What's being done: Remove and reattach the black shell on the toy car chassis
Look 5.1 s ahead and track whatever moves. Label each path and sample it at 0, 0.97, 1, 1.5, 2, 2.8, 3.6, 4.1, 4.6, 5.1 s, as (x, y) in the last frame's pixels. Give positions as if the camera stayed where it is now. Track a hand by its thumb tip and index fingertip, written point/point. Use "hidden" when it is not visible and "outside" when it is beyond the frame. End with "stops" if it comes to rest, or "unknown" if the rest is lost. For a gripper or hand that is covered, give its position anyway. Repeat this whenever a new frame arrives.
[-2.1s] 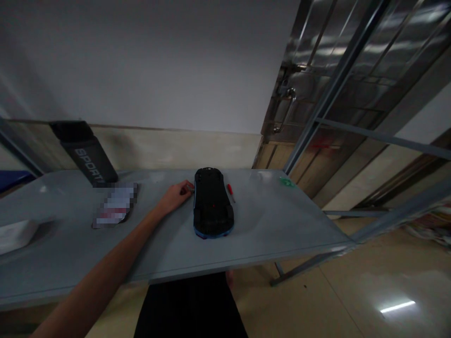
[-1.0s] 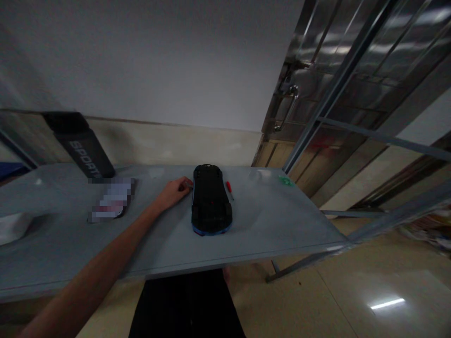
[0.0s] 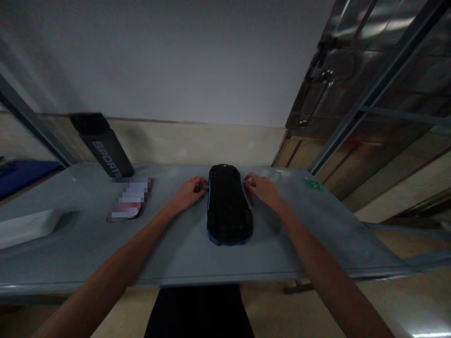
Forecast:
small red-handled screwdriver: (246, 186) (252, 170) (253, 169) (250, 170) (248, 170) (250, 172) (252, 172) (250, 174) stops
left hand: (205, 191)/(209, 187) (211, 184)/(209, 171) stops
right hand: (248, 183)/(244, 182) (253, 167)/(256, 160) (253, 167)/(257, 160) (249, 172)/(250, 165) (244, 172)/(247, 167) (245, 172)/(239, 165) (245, 172)/(240, 165) (244, 175)/(236, 164) (242, 172)/(236, 166) (243, 173)/(238, 166)

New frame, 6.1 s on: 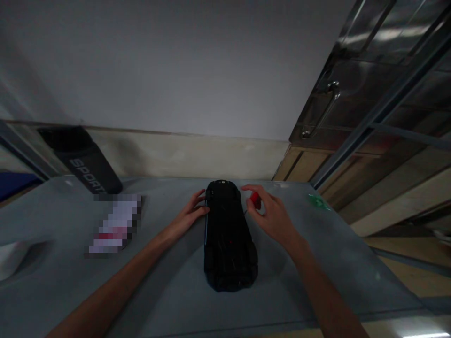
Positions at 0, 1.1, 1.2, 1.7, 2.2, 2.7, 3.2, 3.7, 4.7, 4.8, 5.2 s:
small red-handled screwdriver: (254, 200) (254, 197) (256, 197) (254, 198) (255, 198) (232, 209) (225, 209) (219, 206) (210, 202) stops
right hand: (248, 199)/(239, 189) (248, 198)/(241, 190) (249, 198)/(242, 190) (246, 198)/(241, 191) (246, 197)/(242, 192) (228, 209)/(225, 208) (220, 212)/(217, 211) (196, 199)/(200, 200) (203, 208)/(196, 200) (206, 208)/(197, 201) (209, 208)/(198, 204)

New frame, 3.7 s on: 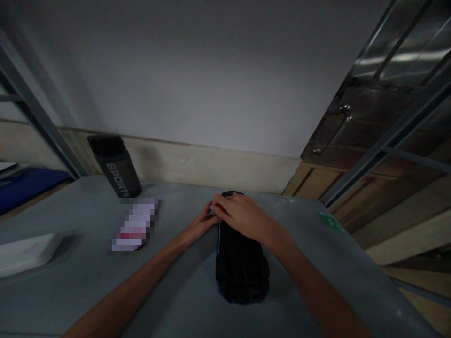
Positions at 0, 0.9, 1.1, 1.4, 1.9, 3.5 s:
small red-handled screwdriver: (234, 216) (224, 212) (224, 212) (224, 211) hidden hidden
right hand: (212, 208)/(215, 209) (217, 217)/(211, 208) (221, 217)/(212, 209) (223, 217)/(213, 212) (218, 209)/(215, 207) (216, 211)/(217, 210)

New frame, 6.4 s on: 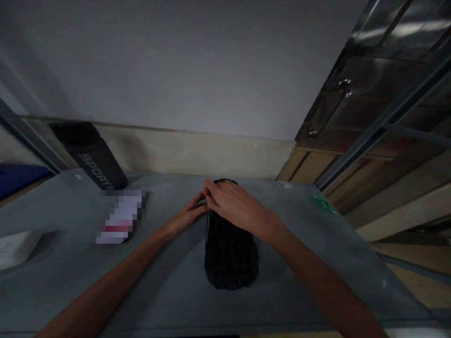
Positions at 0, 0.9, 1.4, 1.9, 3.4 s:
small red-handled screwdriver: (207, 192) (253, 196) hidden hidden hidden
right hand: (207, 197)/(205, 196) (251, 200)/(246, 198) (248, 193)/(243, 193) (235, 181)/(230, 181) (234, 177)/(227, 176)

